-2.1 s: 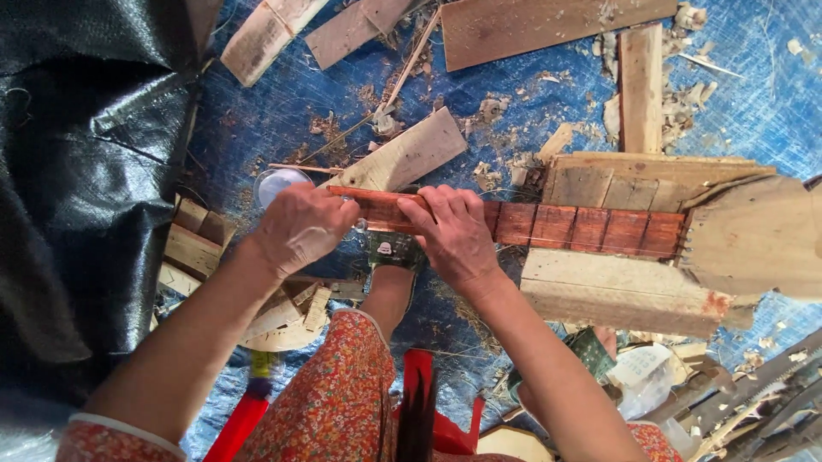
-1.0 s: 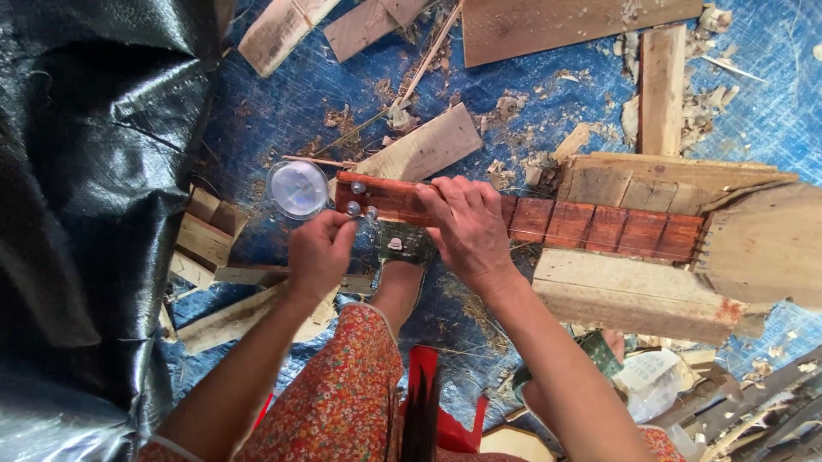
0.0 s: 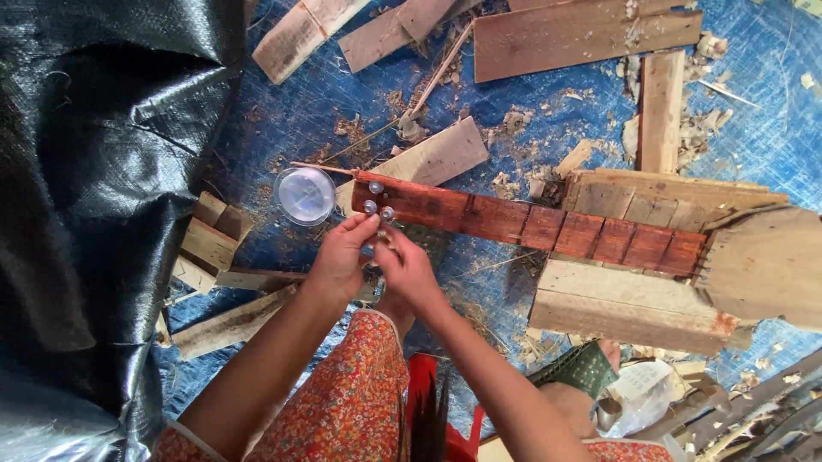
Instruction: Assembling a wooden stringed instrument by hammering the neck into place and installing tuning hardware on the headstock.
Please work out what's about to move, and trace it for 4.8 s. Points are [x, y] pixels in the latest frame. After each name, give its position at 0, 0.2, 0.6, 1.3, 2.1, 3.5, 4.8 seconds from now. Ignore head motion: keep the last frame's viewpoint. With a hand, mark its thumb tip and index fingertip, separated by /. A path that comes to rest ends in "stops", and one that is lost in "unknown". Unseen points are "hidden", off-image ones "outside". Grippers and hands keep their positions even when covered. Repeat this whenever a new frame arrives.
wooden stringed instrument with reddish neck: [606, 240] [609, 240] [609, 240] [610, 243] [614, 243] [607, 220] [608, 229]
left hand: [381, 213]/[378, 216] [386, 214]/[383, 214] [384, 216]/[367, 197] [387, 229]/[386, 212] [393, 231]/[361, 190] [418, 173]/[406, 169] [370, 167]/[366, 167]
right hand: [378, 249]/[375, 230] [377, 239]/[366, 257] [404, 238]/[392, 239] [420, 244]/[409, 247] [429, 255]/[423, 254] [421, 168]/[405, 148] [424, 211]/[420, 163]

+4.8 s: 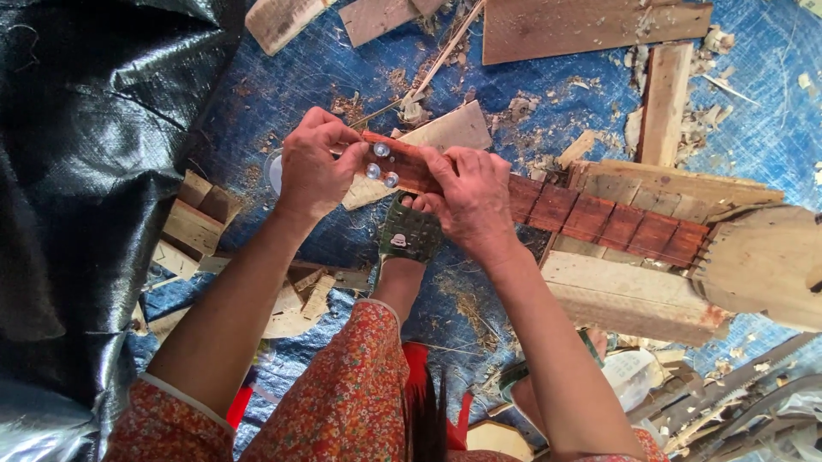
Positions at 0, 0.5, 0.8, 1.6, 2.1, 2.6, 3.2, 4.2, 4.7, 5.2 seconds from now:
left hand: [363, 148]/[359, 147] [345, 169]/[345, 173] [376, 204]/[374, 210] [393, 217]/[385, 218] [392, 216]/[383, 222] [388, 217]/[382, 222] [379, 219]/[375, 223] [394, 212]/[391, 211] stops
right hand: [419, 197]/[419, 146] [420, 195]/[423, 140] [415, 197]/[418, 152] [389, 237]/[382, 234] [398, 233]/[405, 216] [382, 225]/[376, 218] [417, 215]/[404, 218] [414, 202]/[413, 200] [422, 181]/[420, 185] [414, 184]/[416, 188]

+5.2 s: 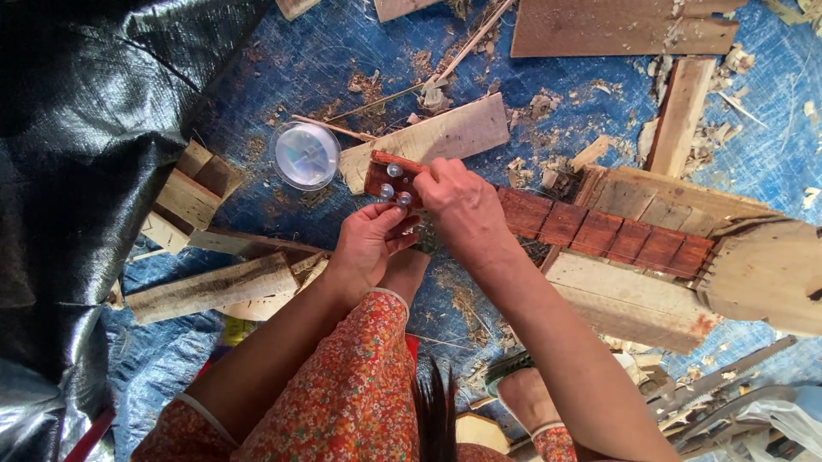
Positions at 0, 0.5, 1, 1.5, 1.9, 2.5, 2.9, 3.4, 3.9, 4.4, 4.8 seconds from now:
wooden stringed instrument with reddish neck: [616, 239] [615, 236] [612, 236] [616, 237] [618, 239] [615, 243] [614, 243] [615, 246] [619, 245] [617, 263] [701, 350]
left hand: [404, 208]/[403, 206] [402, 209]/[399, 206] [401, 208]/[398, 206] [403, 210]/[401, 207] [403, 210]/[399, 206] [401, 209]/[399, 206] [396, 209]/[395, 207] [398, 212]/[399, 209] [398, 214]/[393, 203] [375, 190]/[382, 181] [457, 194]/[458, 195]
right hand: [431, 183]/[433, 188] [415, 187]/[427, 197] [426, 185]/[438, 190] [426, 184]/[431, 190] [425, 186]/[428, 194] [490, 232]/[483, 217] [420, 241]/[407, 231] [430, 242]/[420, 235] [444, 248]/[434, 239] [624, 275]/[641, 247] [691, 365]/[712, 326]

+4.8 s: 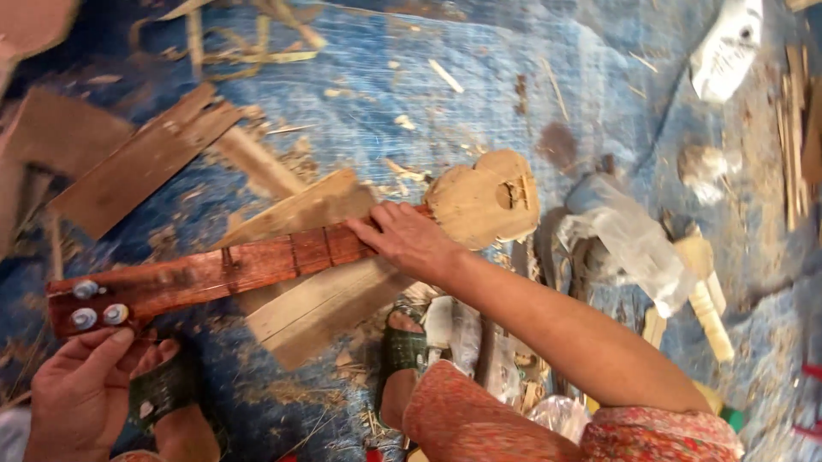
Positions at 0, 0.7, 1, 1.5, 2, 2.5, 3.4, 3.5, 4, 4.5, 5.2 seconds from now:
wooden stringed instrument with reddish neck: [327, 246] [462, 251] [495, 242] [475, 231] [461, 231] [458, 228] [451, 225] stops
left hand: [115, 338]/[120, 336] [323, 269]/[316, 270] [354, 254]/[350, 257] [353, 259]/[347, 263] [346, 260]/[340, 263] [347, 259]/[339, 264] [344, 259]/[336, 264] [344, 259]/[336, 264] [345, 256]/[338, 266] [341, 260]/[335, 262] [344, 255]/[340, 259]
right hand: [387, 241]/[351, 216] [460, 269]/[456, 245] [404, 275]/[388, 268] [376, 259]/[357, 255] [377, 241]/[364, 240] [365, 236]/[359, 243] [358, 239]/[355, 244] [358, 239]/[354, 246] [352, 240]/[347, 244] [351, 241]/[346, 243] [363, 231]/[348, 233]

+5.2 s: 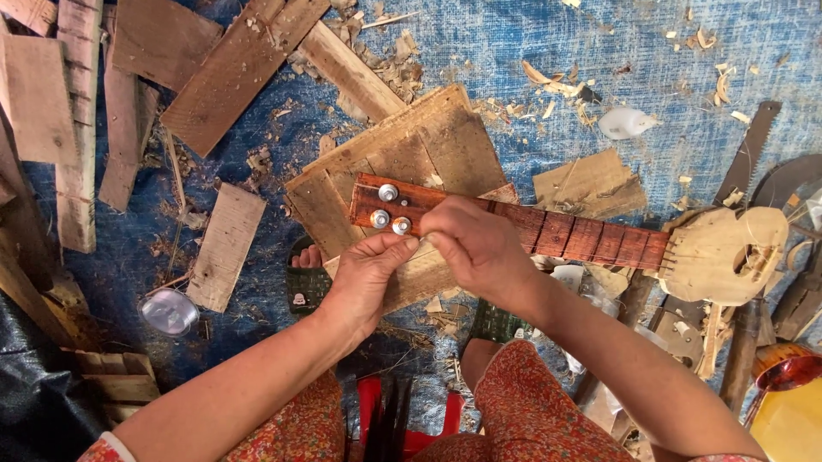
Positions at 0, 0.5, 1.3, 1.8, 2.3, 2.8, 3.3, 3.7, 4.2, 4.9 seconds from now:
left hand: [414, 246]/[411, 247] [405, 251]/[408, 235] [374, 253]/[383, 256] [376, 254]/[377, 254] [411, 295]/[402, 289] [411, 262]/[411, 273] [419, 258]/[416, 269] [421, 259]/[417, 267] stops
right hand: [435, 227]/[414, 228] [417, 239]/[404, 248] [433, 242]/[426, 212] [431, 240]/[425, 211] [416, 276]/[397, 267] [416, 304]/[399, 298] [433, 260]/[419, 260] [442, 244]/[421, 226] [441, 231]/[429, 224] [436, 232]/[422, 230]

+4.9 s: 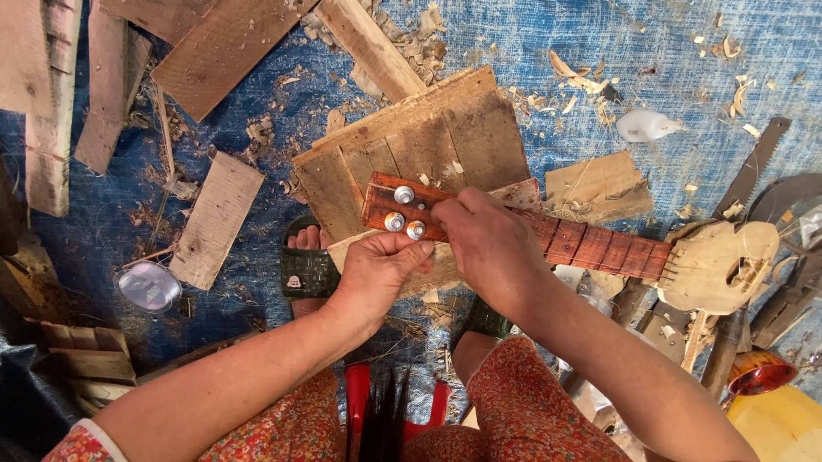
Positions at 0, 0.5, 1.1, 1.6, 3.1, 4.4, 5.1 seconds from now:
left hand: [428, 243]/[428, 251] [422, 239]/[420, 244] [429, 256]/[428, 250] [425, 251]/[424, 249] [423, 248]/[422, 241] [390, 247]/[392, 256] [395, 244]/[393, 258]
right hand: [453, 223]/[438, 220] [453, 226]/[435, 227] [447, 227]/[439, 229] [444, 228]/[439, 228] [429, 243]/[414, 231] [451, 237]/[455, 187] [453, 237]/[453, 191]

